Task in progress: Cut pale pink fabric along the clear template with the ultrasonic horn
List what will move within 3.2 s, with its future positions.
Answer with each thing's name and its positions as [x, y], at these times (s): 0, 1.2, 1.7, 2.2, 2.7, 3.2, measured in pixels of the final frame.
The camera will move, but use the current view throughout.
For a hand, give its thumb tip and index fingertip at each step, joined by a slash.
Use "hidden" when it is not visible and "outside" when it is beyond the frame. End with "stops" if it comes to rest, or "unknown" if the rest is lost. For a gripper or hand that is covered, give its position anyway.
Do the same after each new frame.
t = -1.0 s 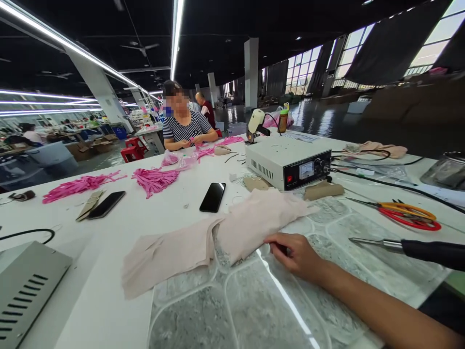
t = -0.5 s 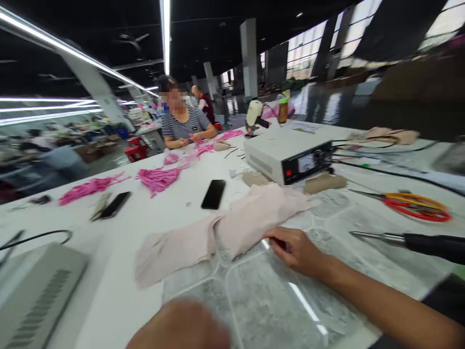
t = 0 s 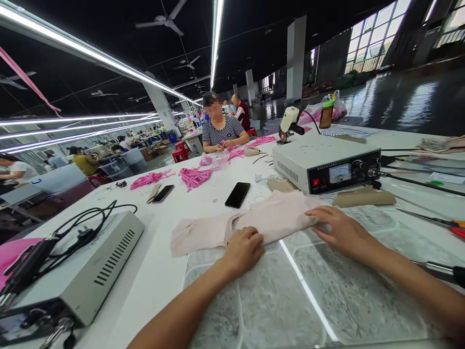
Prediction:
sheer pale pink fabric piece: [278, 216] [285, 263] [296, 282] [289, 283] [329, 297] [329, 299]
left hand: [262, 248]/[263, 244] [244, 281]/[247, 295] [271, 311]/[283, 288] [273, 310]/[285, 289] [311, 311]/[321, 295] [309, 309]/[318, 293]

